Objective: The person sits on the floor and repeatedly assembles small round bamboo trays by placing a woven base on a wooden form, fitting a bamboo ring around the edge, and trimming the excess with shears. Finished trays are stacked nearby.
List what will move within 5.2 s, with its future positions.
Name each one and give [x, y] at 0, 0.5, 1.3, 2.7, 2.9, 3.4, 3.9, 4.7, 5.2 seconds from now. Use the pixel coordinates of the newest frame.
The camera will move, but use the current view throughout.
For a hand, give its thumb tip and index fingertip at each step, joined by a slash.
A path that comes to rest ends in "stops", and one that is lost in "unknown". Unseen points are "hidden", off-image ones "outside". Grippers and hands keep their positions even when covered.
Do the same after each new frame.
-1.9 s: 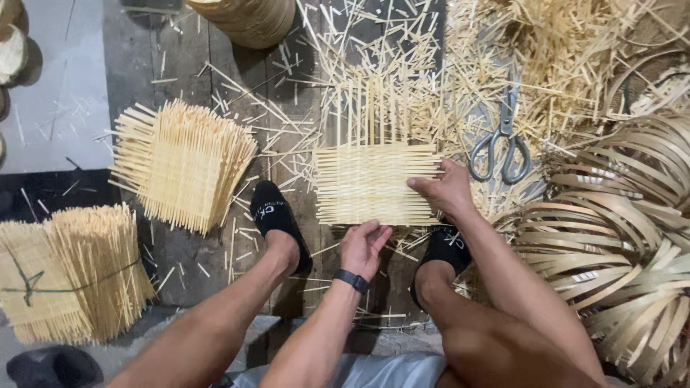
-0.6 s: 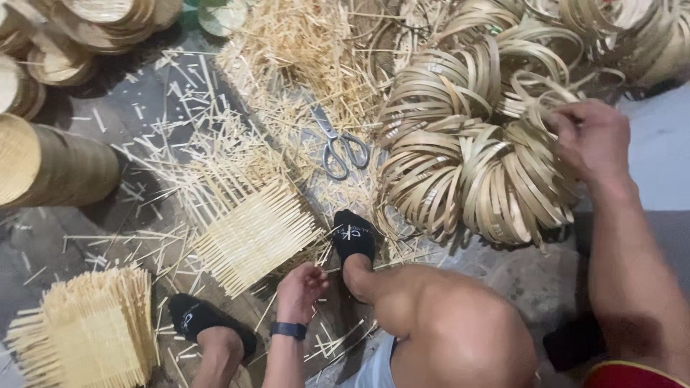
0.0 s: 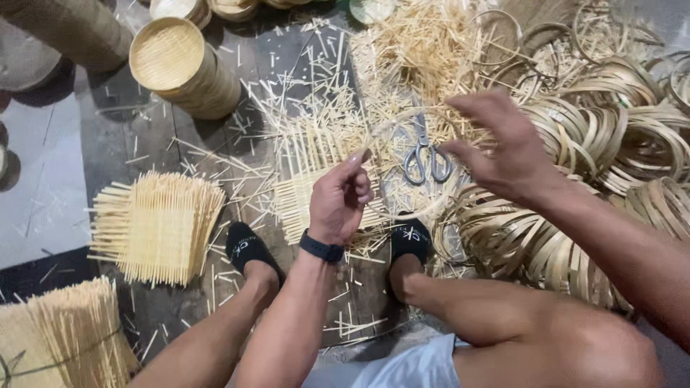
thin bamboo ring: [415, 164] [365, 214] [354, 210] hidden hidden hidden hidden hidden hidden
thin bamboo ring: hidden hidden hidden hidden [661, 194] [591, 171] [402, 153] [355, 215] [335, 197]
left hand: [351, 157]/[368, 155] [316, 115]/[334, 167] [294, 131]/[319, 167] [301, 161]/[303, 160] [305, 162]/[306, 158] [332, 166]/[328, 159] [346, 148]/[361, 142] [304, 137]/[328, 182] [269, 144]/[322, 162]
right hand: [446, 148]/[448, 109] [340, 172]/[339, 162] [320, 168]/[321, 162] [634, 174]/[643, 182] [620, 192]/[624, 193] [587, 161]/[578, 167] [456, 138]/[453, 152] [336, 186]/[329, 174] [321, 169]/[325, 162]

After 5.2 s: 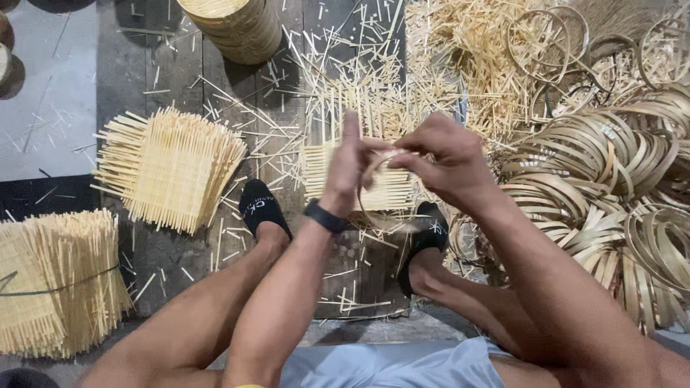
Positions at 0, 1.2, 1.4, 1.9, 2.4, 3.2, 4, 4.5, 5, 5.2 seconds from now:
thin bamboo ring: [399, 192] [389, 173] [455, 162] [688, 248] hidden hidden hidden hidden hidden hidden
thin bamboo ring: hidden hidden hidden hidden [689, 247] [490, 242] [629, 192] hidden hidden hidden
thin bamboo ring: hidden hidden hidden hidden hidden hidden hidden [661, 218] [437, 224] [399, 240]
left hand: [343, 120]/[385, 152] [319, 113]/[317, 140] [328, 117]/[351, 126] [360, 150]/[360, 153] [364, 153]/[362, 157] [462, 179]/[462, 200] [355, 144]/[354, 146] [378, 162]/[376, 155] [406, 166]/[408, 172] [357, 147]/[374, 192]
right hand: [395, 160]/[401, 154] [419, 164]/[433, 200] [458, 149]/[445, 175] [685, 223]/outside [677, 223]/[682, 235] [501, 199]/[504, 186] [612, 146]/[615, 153] [636, 175]/[645, 182] [435, 173]/[441, 161] [386, 194]/[385, 183]

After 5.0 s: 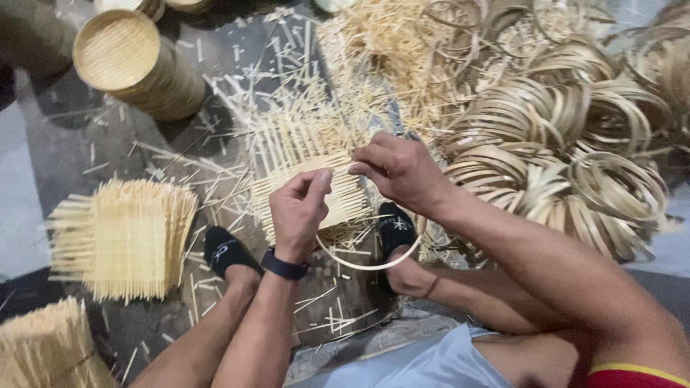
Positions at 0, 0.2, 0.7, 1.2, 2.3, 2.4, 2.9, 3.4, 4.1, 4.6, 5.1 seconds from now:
thin bamboo ring: [369, 218] [340, 243] [339, 243] [308, 221] hidden hidden hidden hidden hidden hidden hidden
thin bamboo ring: hidden hidden hidden hidden [618, 195] [607, 199] [550, 175] [354, 200] [344, 242] [308, 207] [287, 198]
left hand: [326, 173]/[333, 177] [279, 167]/[307, 205] [266, 167]/[296, 211] [206, 172]/[270, 175] [259, 183]/[261, 186] [264, 181]/[266, 184] [297, 171]/[297, 164] [308, 180]/[328, 184] [275, 168]/[303, 209] [254, 171]/[265, 179] [236, 176]/[244, 189]
right hand: [350, 173]/[353, 160] [313, 204]/[309, 194] [308, 213]/[304, 203] [321, 248]/[311, 162] [577, 203]/[582, 209] [584, 201]/[591, 204] [546, 154]/[539, 154] [354, 174]/[355, 151] [304, 210]/[301, 201] [342, 152]/[338, 172] [329, 173]/[332, 181]

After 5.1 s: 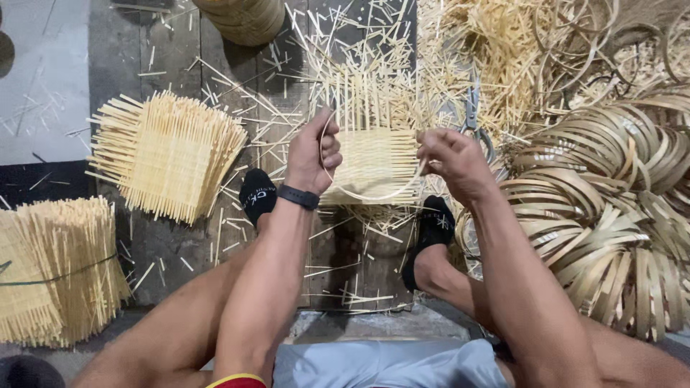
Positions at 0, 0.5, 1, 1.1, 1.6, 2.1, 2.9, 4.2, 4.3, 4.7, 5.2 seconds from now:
woven bamboo tray base: [364, 167] [364, 167] [364, 167] [364, 167] [364, 167] [364, 163] [361, 171] [379, 132] [368, 154] [364, 165] [366, 146]
large metal shears: [472, 127] [472, 127] [472, 127] [472, 127] [472, 127] [472, 127] [472, 127] [472, 127] [472, 127] [455, 138] [451, 171]
round wooden form with block handle: hidden hidden hidden hidden hidden hidden hidden [374, 141] [368, 151] [364, 166] [364, 148]
thin bamboo ring: [372, 151] [359, 165] [358, 165] [359, 164] [357, 164] [364, 163] [361, 171] [378, 134] [367, 154] [362, 166] [364, 148]
left hand: [325, 109]/[329, 127] [322, 166]/[318, 162] [321, 162]/[317, 162] [322, 162]/[317, 163] [322, 162]/[317, 159] [357, 131]/[357, 126] [352, 131]/[350, 135] [365, 156]/[366, 152] [360, 182]/[371, 179] [361, 197]/[357, 139] [381, 167]/[355, 123]
right hand: [428, 137]/[425, 146] [394, 162]/[399, 157] [395, 158]/[399, 154] [395, 159]/[400, 154] [393, 162]/[397, 159] [344, 209]/[353, 150] [366, 127]/[368, 139] [561, 129]/[571, 130] [518, 163]/[528, 162] [443, 168]/[467, 155] [437, 187]/[448, 195]

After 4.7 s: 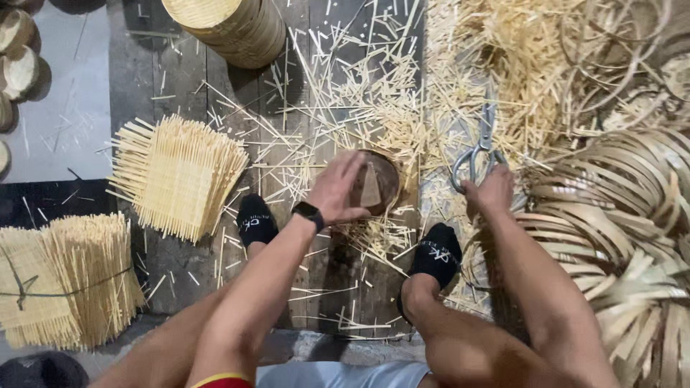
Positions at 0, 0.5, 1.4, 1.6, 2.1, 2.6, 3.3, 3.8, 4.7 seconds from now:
woven bamboo tray base: [364, 183] [369, 163] [368, 168] [366, 170] [367, 172] [367, 177] stops
large metal shears: [483, 149] [469, 190] [431, 163] [429, 161] [430, 164] [438, 159] [418, 164] [427, 165] [424, 164]
round wooden form with block handle: [367, 183] [369, 163] [369, 168] [367, 170] [367, 172] [369, 178] stops
thin bamboo ring: [364, 183] [369, 163] [368, 168] [366, 170] [367, 172] [367, 177] stops
left hand: [364, 215]/[359, 156] [387, 184]/[358, 138] [389, 186]/[347, 153] [388, 190]/[346, 148] [392, 186]/[344, 148] [383, 199]/[356, 151] [386, 198]/[380, 159] [378, 204]/[363, 154] [373, 207]/[367, 161]
right hand: [467, 182]/[498, 168] [453, 206]/[467, 215] [453, 176]/[460, 173] [447, 176]/[461, 167] [441, 177]/[457, 168] [439, 178]/[463, 168] [437, 175]/[447, 168] [443, 175]/[457, 171] [446, 174]/[457, 171]

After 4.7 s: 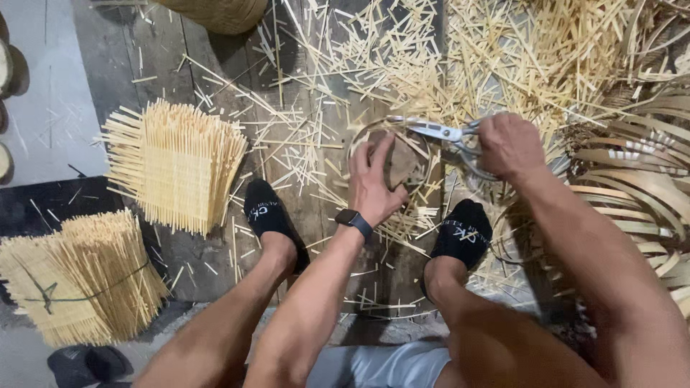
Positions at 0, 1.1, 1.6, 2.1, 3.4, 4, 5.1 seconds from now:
woven bamboo tray base: [388, 160] [393, 171] [419, 176] [408, 172] [421, 177] [368, 158] outside
large metal shears: [455, 135] [527, 108] [534, 107] stops
round wooden form with block handle: [390, 161] [393, 174] [418, 181] [410, 178] [441, 188] [501, 143] [499, 158]
thin bamboo ring: [388, 160] [393, 171] [419, 176] [408, 172] [421, 177] [368, 158] outside
left hand: [396, 189]/[386, 138] [373, 127]/[367, 128] [413, 132]/[408, 130] [371, 172]/[366, 165] [413, 195]/[404, 168] [321, 161]/[336, 153] [232, 18]/[247, 8]
right hand: [481, 141]/[495, 137] [489, 148]/[509, 131] [448, 165]/[457, 172] [445, 180]/[445, 178] [432, 201]/[447, 174] [512, 162]/[515, 137] [508, 174]/[515, 158]

